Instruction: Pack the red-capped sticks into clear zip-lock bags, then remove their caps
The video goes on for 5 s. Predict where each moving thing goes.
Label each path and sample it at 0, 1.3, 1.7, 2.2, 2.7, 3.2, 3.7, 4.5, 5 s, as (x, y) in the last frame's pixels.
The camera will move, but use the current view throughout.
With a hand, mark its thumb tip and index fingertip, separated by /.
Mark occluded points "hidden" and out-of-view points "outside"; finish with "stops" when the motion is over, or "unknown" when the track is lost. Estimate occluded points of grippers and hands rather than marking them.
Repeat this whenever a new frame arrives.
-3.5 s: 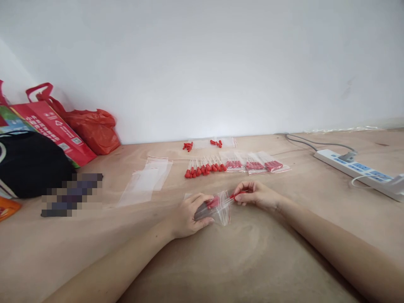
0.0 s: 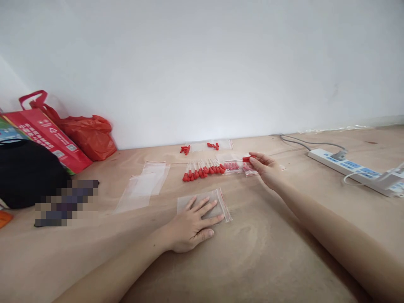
clear zip-lock bag: (207, 208) (207, 210) (200, 216) (147, 184) (138, 193) stops
clear zip-lock bag: (231, 163) (231, 163) (231, 163) (231, 163) (231, 163) (240, 159) (242, 154) (220, 204) (206, 203)
bunch of red-capped sticks: (242, 160) (221, 168) (221, 168) (221, 168) (221, 168) hidden hidden hidden hidden
left hand: (214, 234)/(225, 219) (211, 220)/(214, 208) (206, 201)/(202, 198) (141, 178)/(134, 176) (172, 180)/(169, 172) (202, 182)/(199, 170) (201, 183)/(200, 170) (208, 216)/(215, 189) (217, 211)/(216, 192)
right hand: (250, 160)/(249, 154) (225, 222)/(216, 203) (227, 210)/(221, 199) (242, 174)/(236, 173) (242, 169)/(240, 169) (251, 163)/(247, 160) (254, 157)/(251, 153) (228, 190)/(223, 192) (227, 195)/(227, 195)

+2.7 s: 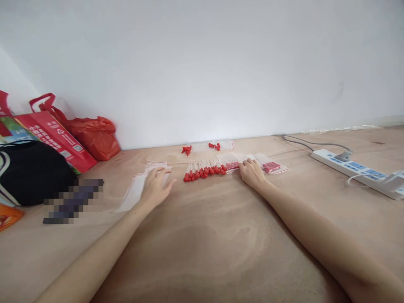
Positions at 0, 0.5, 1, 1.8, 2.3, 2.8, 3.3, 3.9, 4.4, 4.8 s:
clear zip-lock bag: (232, 163) (240, 160) (241, 155) (218, 205) (205, 203) (205, 216) (205, 215) (206, 217) (207, 217) (209, 218)
left hand: (173, 180)/(170, 172) (203, 183)/(200, 171) (202, 183)/(201, 170) (208, 217)/(215, 189) (217, 211)/(216, 193) (215, 196)/(223, 197) (218, 196)/(219, 201) (223, 202)/(223, 206) (224, 206)/(225, 207) (225, 207)/(219, 209)
right hand: (243, 170)/(241, 170) (251, 164)/(248, 161) (255, 158)/(251, 154) (228, 191)/(223, 193) (227, 195)/(227, 196) (222, 207)/(227, 207) (230, 208)/(222, 209) (228, 206)/(228, 212) (229, 204)/(230, 210) (231, 204)/(232, 212)

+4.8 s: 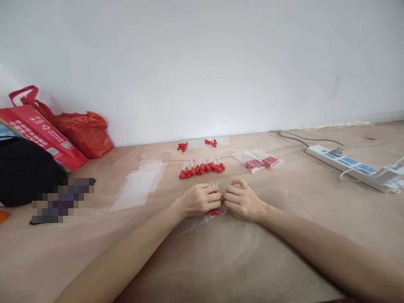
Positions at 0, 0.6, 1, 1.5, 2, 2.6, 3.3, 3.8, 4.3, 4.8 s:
clear zip-lock bag: (203, 215) (205, 209) (206, 206) (207, 206) (209, 203) (209, 202) stops
bunch of red-capped sticks: hidden hidden hidden (211, 211) (214, 201) (223, 196) (241, 175) (233, 162) (228, 165) (229, 167)
left hand: (220, 204)/(214, 206) (209, 195)/(215, 192) (204, 215)/(207, 195) (203, 213)/(207, 195) (204, 204)/(208, 195) stops
right hand: (226, 201)/(228, 209) (230, 208)/(229, 208) (224, 203)/(223, 207) (222, 214)/(219, 198) (218, 214)/(212, 196) (226, 202)/(227, 195) (249, 173)/(248, 171) (235, 164)/(232, 162) (225, 171)/(228, 163) (227, 175)/(231, 168)

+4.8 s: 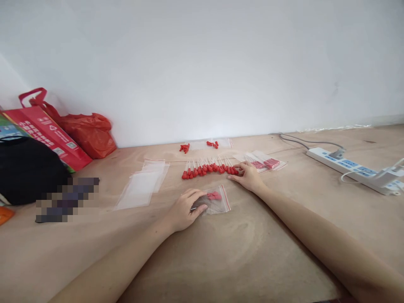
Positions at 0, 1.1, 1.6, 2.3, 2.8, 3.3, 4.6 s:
clear zip-lock bag: (213, 200) (214, 205) (214, 206) (209, 206) (196, 209) (133, 189) (130, 201)
clear zip-lock bag: (254, 162) (254, 162) (254, 162) (254, 162) (254, 162) (255, 160) (211, 211)
bunch of red-capped sticks: (212, 197) (227, 196) (245, 158) (232, 165) (234, 169) stops
left hand: (206, 205)/(209, 196) (207, 214)/(212, 197) (208, 208)/(215, 200) (223, 203)/(224, 192) (201, 195)/(197, 194) (137, 176)/(129, 169) (217, 199)/(222, 193)
right hand: (229, 176)/(233, 169) (229, 202)/(231, 195) (251, 159)/(252, 157) (227, 169)/(224, 164) (253, 174)/(253, 166) (258, 164)/(257, 166) (227, 195)/(231, 187)

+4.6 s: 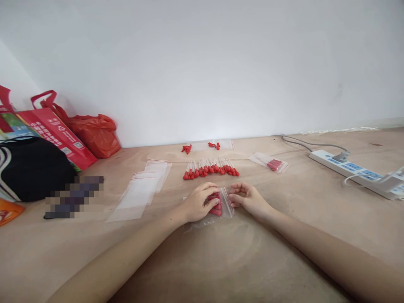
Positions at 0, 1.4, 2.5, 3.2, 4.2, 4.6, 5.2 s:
bunch of red-capped sticks: hidden hidden hidden hidden (214, 213) (215, 209) (219, 205)
left hand: (217, 200)/(223, 194) (218, 197)/(225, 200) (227, 210)/(222, 217) (208, 213)/(213, 198) (207, 213)/(212, 198) (209, 208)/(211, 198) (209, 207)/(213, 199)
right hand: (227, 196)/(232, 189) (230, 208)/(226, 211) (230, 207)/(234, 215) (226, 214)/(223, 215) (224, 214)/(222, 206) (221, 221)/(221, 207) (221, 216)/(221, 208)

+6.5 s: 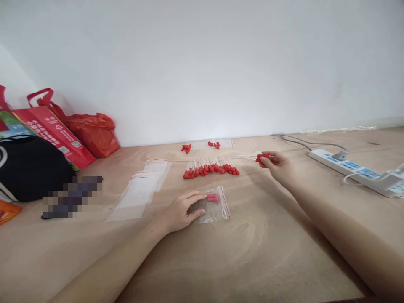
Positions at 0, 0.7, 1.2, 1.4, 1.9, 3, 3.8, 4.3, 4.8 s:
clear zip-lock bag: (212, 206) (212, 206) (212, 206) (212, 206) (211, 207) (213, 209) (161, 184) (138, 190) (133, 196)
bunch of red-capped sticks: (255, 157) (238, 166) stops
bunch of red-capped sticks: (211, 199) (212, 198) (212, 198) (212, 199) (213, 202) (240, 156) (240, 167) stops
left hand: (204, 210)/(209, 197) (205, 210)/(209, 198) (204, 210)/(210, 197) (204, 210)/(209, 196) (206, 211)/(208, 195) (204, 205)/(211, 200) (158, 185)/(151, 178) (133, 187)/(126, 179) (198, 196)/(198, 190)
right hand: (262, 158)/(262, 154) (244, 170)/(235, 167) (240, 170)/(237, 163) (237, 179)/(237, 181) (215, 207)/(218, 203) (245, 159)/(243, 154) (240, 170)/(237, 166) (278, 162)/(285, 160) (272, 161)/(279, 166)

